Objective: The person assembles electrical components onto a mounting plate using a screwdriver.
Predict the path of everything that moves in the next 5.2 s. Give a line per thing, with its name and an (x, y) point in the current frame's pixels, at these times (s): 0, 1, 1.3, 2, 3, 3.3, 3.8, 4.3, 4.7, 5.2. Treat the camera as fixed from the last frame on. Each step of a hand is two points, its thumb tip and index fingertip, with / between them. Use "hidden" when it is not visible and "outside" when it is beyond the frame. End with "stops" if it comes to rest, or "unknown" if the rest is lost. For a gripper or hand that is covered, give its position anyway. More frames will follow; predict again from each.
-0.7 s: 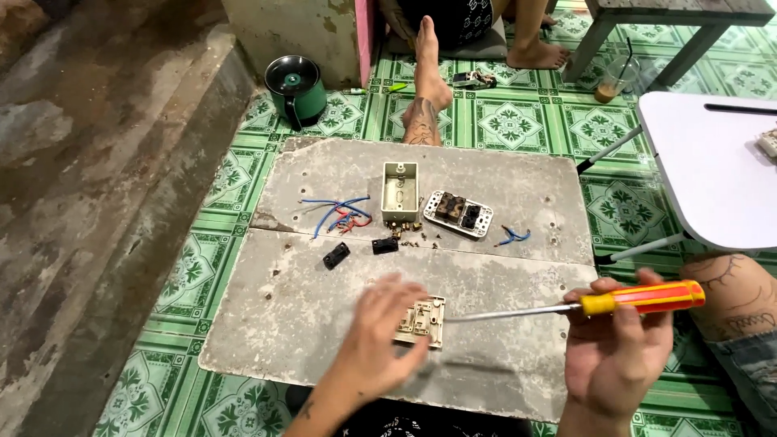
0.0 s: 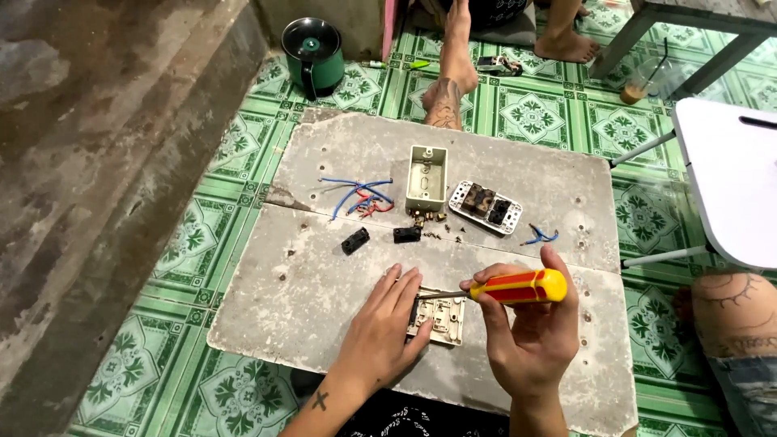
red and yellow screwdriver: (500, 289) (492, 289) (496, 292) (493, 285) (436, 246) (438, 260) (457, 249) (450, 253) (442, 258) (442, 257)
left hand: (432, 321)/(420, 275) (429, 321)/(422, 279) (429, 319)/(423, 282) (429, 320)/(424, 283) (429, 319)/(418, 276) (429, 318)/(420, 273) (429, 319)/(420, 277) (410, 330)/(419, 290) (405, 330)/(421, 289) (403, 328)/(415, 286)
right hand: (485, 297)/(541, 252) (476, 298)/(529, 255) (482, 300)/(534, 259) (478, 293)/(529, 251) (441, 228)/(412, 174) (425, 251)/(405, 206) (462, 232)/(428, 186) (460, 231)/(430, 191) (445, 238)/(425, 203) (441, 241)/(423, 205)

